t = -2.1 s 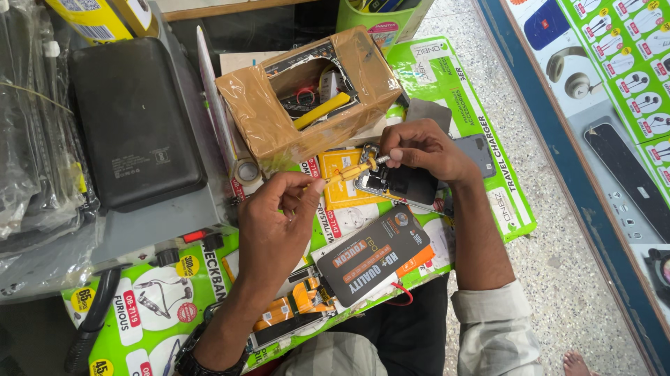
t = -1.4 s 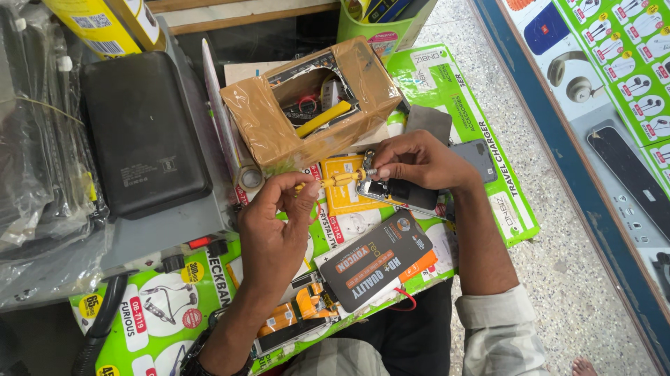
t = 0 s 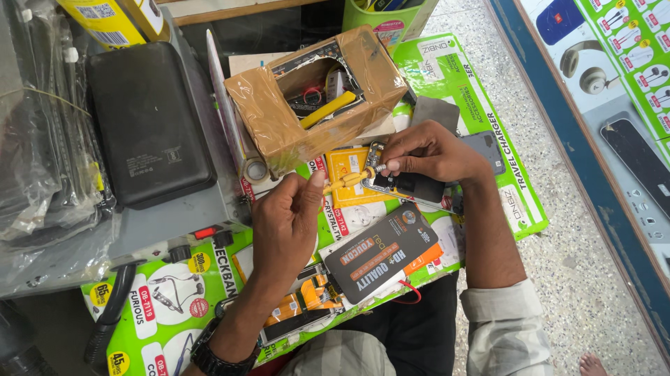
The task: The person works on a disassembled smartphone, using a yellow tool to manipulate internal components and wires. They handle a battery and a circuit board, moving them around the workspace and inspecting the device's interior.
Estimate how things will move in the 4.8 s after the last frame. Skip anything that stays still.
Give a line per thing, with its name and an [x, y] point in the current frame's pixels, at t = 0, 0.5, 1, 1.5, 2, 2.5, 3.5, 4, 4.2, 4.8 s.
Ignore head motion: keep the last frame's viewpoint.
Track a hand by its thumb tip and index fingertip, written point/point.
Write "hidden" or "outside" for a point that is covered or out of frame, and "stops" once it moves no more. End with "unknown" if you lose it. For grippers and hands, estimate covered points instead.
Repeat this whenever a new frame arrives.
left hand: [322, 177]/[309, 207] [320, 182]/[313, 172] [318, 187]/[318, 171] [312, 189]/[320, 181] [319, 189]/[307, 188] [332, 187]/[318, 184] [310, 176]/[307, 205] [317, 179]/[308, 207] [316, 180]/[310, 213] [320, 184]/[311, 218]
right hand: [392, 169]/[384, 170] [396, 171]/[391, 165] [396, 170]/[395, 164] [397, 165]/[393, 154] [396, 164]/[395, 153] [396, 168]/[394, 157] [399, 170]/[396, 158] [397, 170]/[393, 158] [397, 169]/[394, 158] [399, 158]/[394, 150]

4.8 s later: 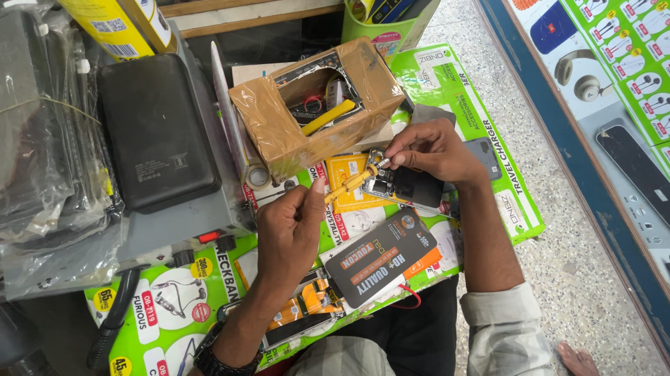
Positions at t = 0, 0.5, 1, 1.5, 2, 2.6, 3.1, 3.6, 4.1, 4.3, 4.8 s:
yellow screwdriver: [352, 183] [346, 181] [341, 173] [346, 175] [351, 176] [347, 177] [351, 185] [351, 186] [354, 185] [352, 184] [345, 183]
left hand: [321, 186]/[312, 221] [315, 183]/[311, 204] [324, 188]/[314, 186] [328, 191]/[321, 179] [334, 191]/[320, 183] [329, 188]/[314, 186] [328, 186]/[313, 213] [331, 188]/[316, 214] [336, 188]/[321, 209] [332, 186]/[318, 200] [334, 192]/[323, 191]
right hand: [398, 161]/[393, 154] [399, 167]/[395, 160] [393, 159]/[387, 151] [389, 167]/[382, 162] [393, 165]/[387, 160] [391, 165]/[384, 161] [391, 170]/[385, 167] [390, 171]/[385, 167] [388, 175]/[385, 168] [390, 176]/[386, 169] [384, 181]/[382, 174]

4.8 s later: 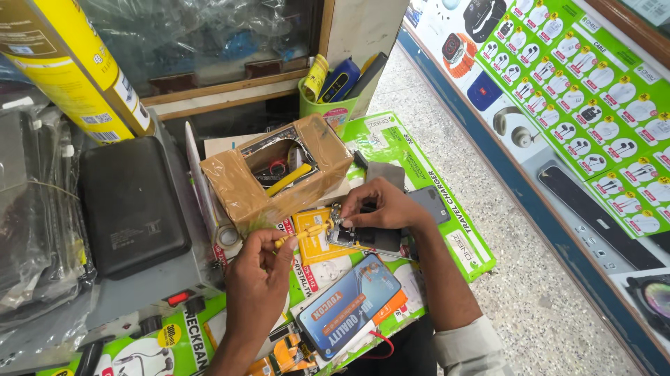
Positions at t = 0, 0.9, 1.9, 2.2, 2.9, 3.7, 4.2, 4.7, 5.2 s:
yellow screwdriver: [311, 231] [331, 249] [313, 233] [306, 230] [308, 229] [293, 234] [289, 246] [288, 240] [286, 240]
silver phone midframe: [372, 235] [372, 235] [372, 235] [372, 235] [372, 235] [372, 235] [362, 215] stops
left hand: [299, 239]/[290, 240] [318, 261]/[302, 280] [295, 249]/[283, 246] [288, 241]/[282, 230] [295, 244]/[280, 229] [293, 244]/[276, 233] [291, 258]/[275, 248] [291, 255]/[277, 247] [290, 250]/[279, 246]
right hand: [349, 225]/[346, 219] [351, 226]/[349, 221] [349, 209]/[349, 206] [349, 219]/[349, 214] [354, 218]/[351, 216] [382, 213]/[379, 200] [392, 244]/[399, 237] [370, 307]/[369, 287] [428, 282]/[413, 266]

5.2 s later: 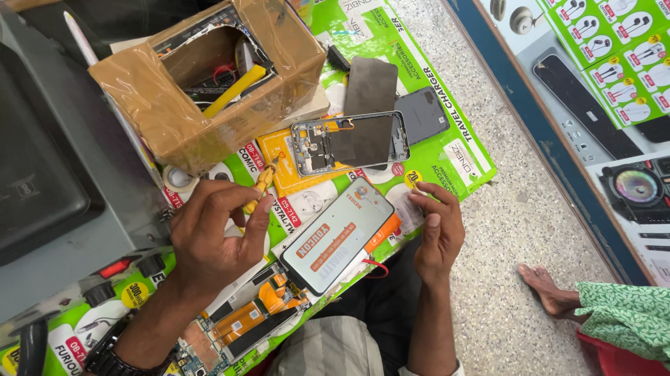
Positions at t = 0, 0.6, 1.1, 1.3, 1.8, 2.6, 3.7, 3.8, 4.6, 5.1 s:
yellow screwdriver: [262, 184] [262, 184] [262, 185] [260, 182] [262, 183] [266, 184] [269, 169] stops
left hand: [269, 197]/[253, 193] [268, 198]/[256, 201] [271, 199]/[257, 203] [272, 199]/[258, 203] [272, 199]/[258, 202] [273, 200]/[260, 205] [275, 192]/[264, 188] stops
right hand: [434, 217]/[414, 199] [356, 281]/[352, 260] [364, 274]/[357, 248] [375, 268]/[368, 247] [329, 299]/[320, 280] [413, 244]/[413, 229] [404, 200]/[406, 184] [392, 206]/[394, 188] [407, 199]/[405, 185] [377, 227]/[369, 215]

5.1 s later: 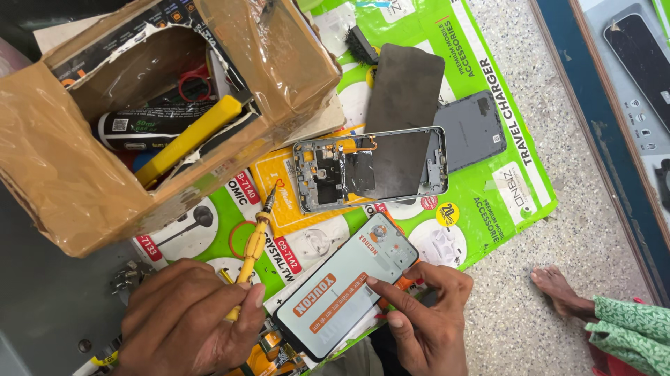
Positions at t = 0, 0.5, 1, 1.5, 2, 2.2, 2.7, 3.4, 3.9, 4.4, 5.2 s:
yellow screwdriver: [253, 244] [255, 243] [254, 253] [242, 276] [242, 323] [232, 337] [238, 332] [243, 319] [230, 324] [229, 317] [207, 308]
left hand: [255, 280]/[237, 282] [257, 279]/[240, 280] [254, 280]/[237, 283] [246, 301]/[226, 313] [214, 325]/[188, 331] [212, 339]/[182, 342] [218, 333]/[187, 339] [223, 334]/[188, 340] [221, 333]/[186, 343] [220, 328]/[181, 341] [211, 319]/[169, 340]
right hand: [390, 311]/[380, 279] [344, 363]/[340, 326] [410, 302]/[425, 265] [412, 306]/[412, 276] outside/[360, 357] outside/[326, 369] outside/[341, 359] [324, 374]/[335, 357] outside/[321, 356] [325, 372]/[328, 351] [309, 373]/[321, 336]

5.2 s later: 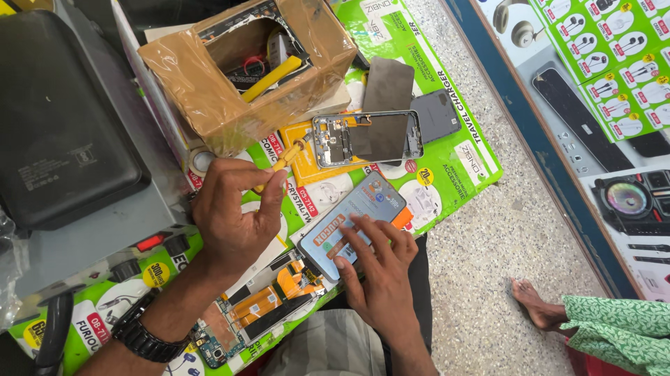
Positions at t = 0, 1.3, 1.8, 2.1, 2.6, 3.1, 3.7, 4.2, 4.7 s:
yellow screwdriver: [285, 159] [303, 151] [299, 153] [293, 157] [283, 159] stops
left hand: [284, 173]/[263, 174] [287, 173]/[267, 181] [284, 171]/[268, 185] [285, 174]/[265, 197] [287, 181]/[268, 203] [286, 180]/[270, 202] [288, 182]/[271, 202] [285, 179]/[269, 203] [286, 181]/[269, 197]
right hand: [338, 259]/[347, 226] [347, 265]/[354, 236] [344, 266]/[349, 238] [346, 266]/[351, 240] [346, 267]/[350, 245] [330, 283]/[328, 258] [369, 253]/[371, 229] [384, 251]/[382, 233] [389, 245]/[397, 219]

